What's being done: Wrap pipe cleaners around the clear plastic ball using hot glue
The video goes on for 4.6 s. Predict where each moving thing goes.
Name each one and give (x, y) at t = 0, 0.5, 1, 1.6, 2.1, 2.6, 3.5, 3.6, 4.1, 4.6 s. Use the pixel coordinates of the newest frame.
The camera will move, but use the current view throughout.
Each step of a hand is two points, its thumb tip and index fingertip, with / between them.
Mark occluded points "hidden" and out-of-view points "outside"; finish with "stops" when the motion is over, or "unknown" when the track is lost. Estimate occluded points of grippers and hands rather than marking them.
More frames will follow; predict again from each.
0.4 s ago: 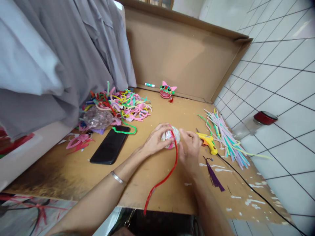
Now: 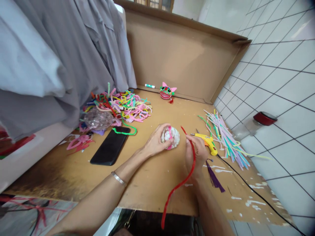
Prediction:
clear plastic ball with pink band: (170, 138) (171, 138) (169, 137) (166, 139) (165, 145) (166, 145) stops
red pipe cleaner: (186, 179) (182, 173) (181, 172) (182, 173) (175, 176) (175, 174) (175, 169) stops
left hand: (172, 140)/(171, 126) (174, 143)/(173, 130) (173, 140)/(172, 127) (167, 132)/(167, 128) (169, 129)/(171, 135) (172, 132)/(175, 135) (175, 138)/(173, 143) (174, 138)/(173, 143) stops
right hand: (189, 141)/(185, 137) (183, 142)/(180, 137) (182, 142)/(179, 137) (183, 143)/(178, 138) (179, 148)/(173, 138) (176, 144)/(173, 145) (178, 144)/(176, 144) (178, 144)/(176, 143) (178, 144)/(175, 145) (176, 145)/(171, 147)

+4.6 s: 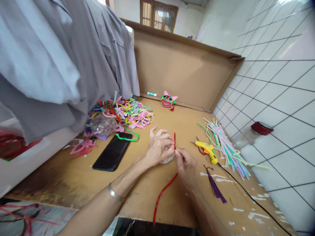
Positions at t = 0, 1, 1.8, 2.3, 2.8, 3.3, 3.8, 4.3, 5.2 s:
red pipe cleaner: (175, 176) (182, 172) (181, 173) (185, 176) (179, 172) (173, 182) (175, 179) (174, 181) (176, 179)
left hand: (173, 146)/(173, 150) (154, 126)/(155, 134) (175, 140)/(175, 143) (168, 136)/(167, 139) (181, 143)/(183, 146) (178, 148)/(177, 151) (180, 153)/(182, 156) (180, 150)/(183, 153) (180, 150)/(180, 152)
right hand: (177, 152)/(172, 154) (182, 146)/(179, 150) (179, 149)/(176, 154) (181, 148)/(177, 151) (182, 147)/(177, 152) (183, 150)/(178, 147) (187, 152)/(183, 152) (196, 146)/(194, 151) (187, 151)/(181, 155)

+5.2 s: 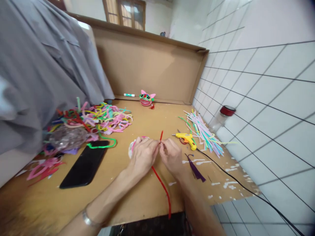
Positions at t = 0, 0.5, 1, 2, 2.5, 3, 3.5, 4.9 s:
clear plastic ball with pink band: (136, 146) (136, 146) (136, 146) (138, 156) (152, 145) stops
red pipe cleaner: (156, 173) (151, 179) (160, 172) (160, 163) (174, 177) (180, 173) (189, 166) (126, 130)
left hand: (158, 144)/(159, 147) (155, 146)/(158, 152) (156, 144)/(162, 146) (138, 163)/(138, 146) (156, 130)/(152, 130) (151, 151)/(152, 135) (152, 145)/(150, 134) (157, 147)/(155, 133)
right hand: (164, 144)/(160, 149) (173, 139)/(171, 143) (160, 143)/(157, 142) (166, 139)/(169, 141) (162, 142)/(165, 143) (164, 141)/(169, 141) (162, 142)/(165, 141) (119, 116)/(121, 111)

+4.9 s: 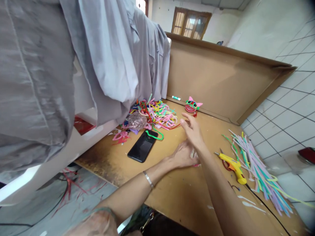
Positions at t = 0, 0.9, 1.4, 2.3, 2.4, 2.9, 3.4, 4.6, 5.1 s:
left hand: (201, 160)/(201, 145) (203, 168)/(204, 147) (199, 164)/(198, 141) (200, 158)/(198, 143) (200, 158)/(198, 143) (200, 156)/(197, 142) (196, 156)/(195, 143) (200, 150)/(194, 142) (199, 154)/(196, 144)
right hand: (181, 120)/(181, 115) (198, 162)/(208, 145) (203, 160)/(205, 148) (204, 157)/(205, 151) (204, 157)/(205, 151) (206, 155)/(204, 150) (202, 157)/(203, 150) (208, 153)/(202, 150) (203, 157)/(205, 149)

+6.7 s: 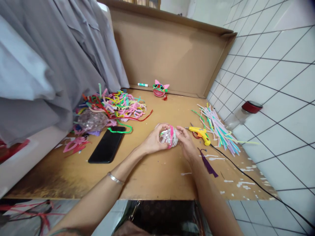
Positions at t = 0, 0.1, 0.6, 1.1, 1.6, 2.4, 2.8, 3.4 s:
right hand: (175, 133)/(176, 128) (174, 134)/(176, 128) (172, 135)/(176, 128) stops

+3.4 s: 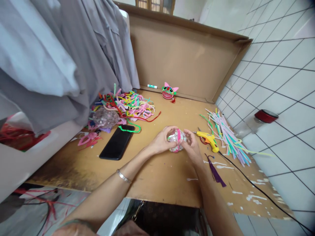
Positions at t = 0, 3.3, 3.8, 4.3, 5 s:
left hand: (177, 144)/(178, 130) (118, 119)/(120, 124) unknown
right hand: (180, 139)/(184, 131) (175, 143)/(179, 133) stops

